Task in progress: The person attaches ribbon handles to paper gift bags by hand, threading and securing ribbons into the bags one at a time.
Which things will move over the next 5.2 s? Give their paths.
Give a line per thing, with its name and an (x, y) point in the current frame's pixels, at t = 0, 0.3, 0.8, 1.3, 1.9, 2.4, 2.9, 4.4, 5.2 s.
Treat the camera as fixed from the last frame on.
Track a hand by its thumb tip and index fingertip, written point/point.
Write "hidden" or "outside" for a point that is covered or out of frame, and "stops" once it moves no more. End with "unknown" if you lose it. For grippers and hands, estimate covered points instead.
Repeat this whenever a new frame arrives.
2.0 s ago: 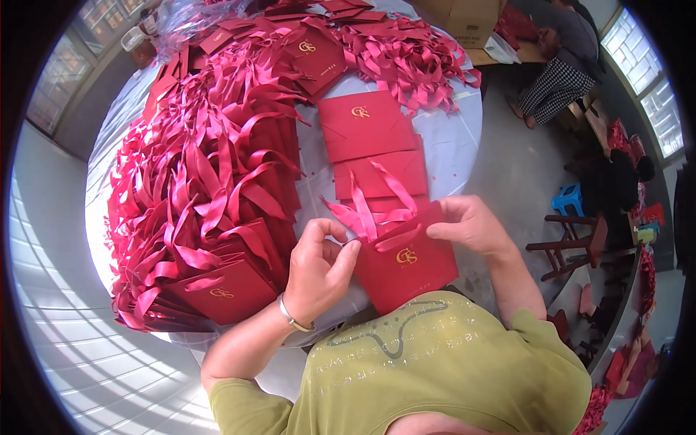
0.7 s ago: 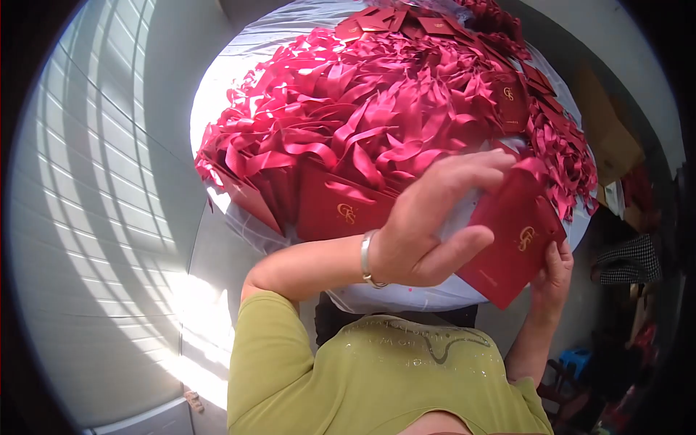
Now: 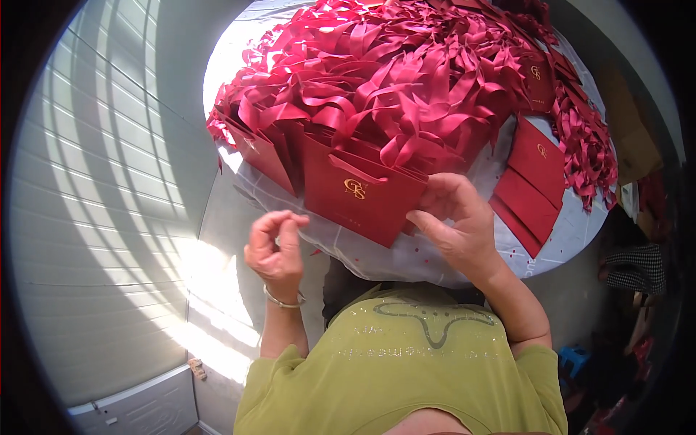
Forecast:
red paper gift bag with gold logo: (537, 158) (537, 158) (535, 159) (548, 186) (497, 257) (495, 252) (484, 259) (495, 252) (485, 258)
pink satin ribbon: hidden hidden hidden hidden hidden (567, 163) (513, 211) (517, 229) (512, 228)
left hand: (288, 218)/(285, 211) (327, 233)/(328, 231) (502, 269)/(507, 264) (516, 232)/(533, 217) (486, 226)/(501, 209) (487, 227)/(498, 212) (508, 213)/(508, 199) (493, 214)/(502, 208) (489, 219)/(486, 215)
right hand: (408, 216)/(422, 186) (442, 225)/(452, 212) (530, 188)/(553, 165) (536, 214)/(555, 198) (493, 264)/(509, 245) (569, 157)/(574, 161) (503, 270)/(501, 253) (519, 236)/(519, 224) (514, 235)/(522, 232)

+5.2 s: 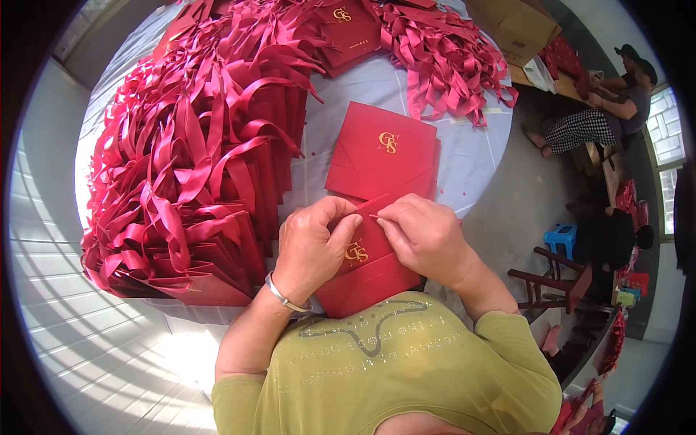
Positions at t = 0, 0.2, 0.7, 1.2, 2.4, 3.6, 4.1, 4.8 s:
red paper gift bag with gold logo: (364, 263) (362, 267) (375, 271) (372, 272) (375, 275) (390, 263) (388, 265) (376, 270)
pink satin ribbon: (376, 217) (448, 223) (416, 236) (416, 234) (430, 231) (388, 189) (384, 201) (379, 200)
left hand: (350, 217)/(345, 213) (353, 218)/(350, 215) (371, 235)/(366, 229) (364, 233)/(360, 226) (365, 230)/(356, 223) (350, 228)/(361, 221) (339, 232)/(352, 222) (342, 231)/(353, 221)
right hand: (386, 222)/(390, 217) (381, 225)/(378, 222) (379, 215)/(373, 212) (361, 216)/(360, 206) (497, 279)/(494, 212) (402, 217)/(404, 208) (407, 217)/(407, 204) (382, 242)/(383, 239)

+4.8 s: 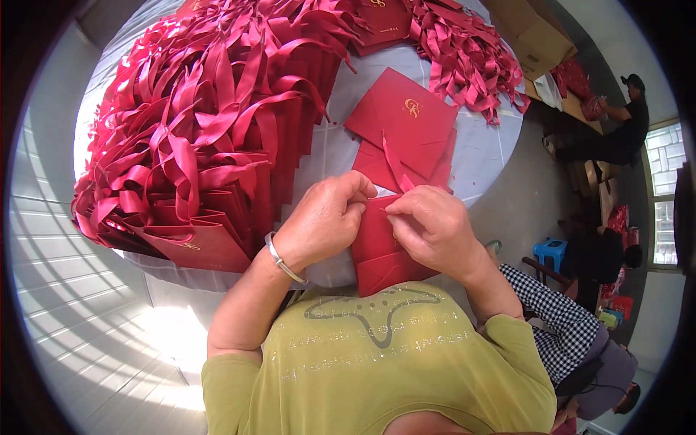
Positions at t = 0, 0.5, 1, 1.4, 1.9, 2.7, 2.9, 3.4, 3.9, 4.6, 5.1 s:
red paper gift bag with gold logo: (386, 246) (386, 247) (382, 250) (382, 251) (383, 259) (399, 249) (397, 252) (394, 250) (402, 251) stops
pink satin ribbon: (398, 174) (400, 176) (398, 177) (394, 176) (386, 164) (401, 228) (400, 230) (402, 231) (402, 224) stops
left hand: (354, 204)/(366, 195) (356, 206)/(365, 198) (358, 209)/(364, 201) (358, 209)/(364, 201) (346, 213)/(355, 205) (364, 225)/(360, 201) (362, 234)/(358, 212) (364, 227)/(359, 213) (369, 237)/(377, 219) (374, 243)/(383, 218) (380, 235)/(386, 228)
right hand: (396, 217)/(399, 212) (391, 220)/(390, 215) (387, 221)/(393, 218) (382, 222)/(389, 220) (369, 212)/(368, 206) (376, 211)/(377, 205) (374, 217)/(368, 209) (373, 218)/(369, 206) (360, 165)/(364, 151) (362, 143)/(370, 136) (363, 138)/(367, 133)

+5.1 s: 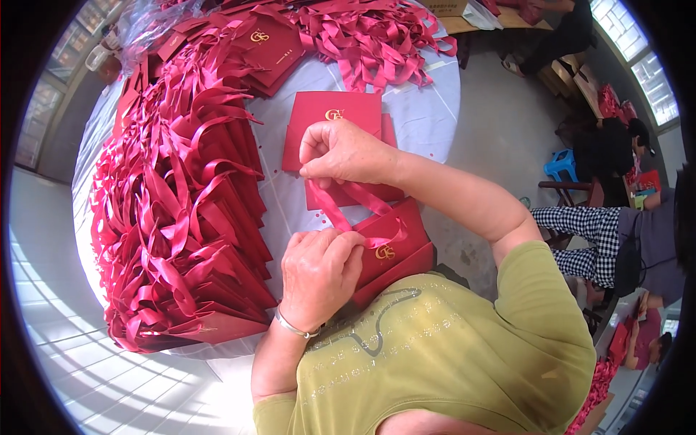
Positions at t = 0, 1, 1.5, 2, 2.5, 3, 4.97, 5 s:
red paper gift bag with gold logo: (385, 256) (383, 259) (378, 270) (379, 269) (379, 270) (380, 268) (441, 120) (440, 107)
pink satin ribbon: (372, 232) (359, 214) (360, 221) (361, 220) (362, 220) (360, 216) (366, 103) (377, 82)
left hand: (358, 250)/(357, 243) (356, 249)/(355, 243) (350, 251)/(346, 245) (350, 249)/(345, 244) (351, 251)/(348, 246) (347, 253)/(351, 250) (313, 216)/(304, 203) (314, 216)/(304, 203)
right hand: (303, 173)/(305, 166) (338, 163)/(339, 160) (337, 155)/(337, 157) (328, 185)/(329, 169) (324, 176)/(326, 167) (319, 172)/(324, 163) (471, 156)/(472, 135) (473, 146)/(479, 121)

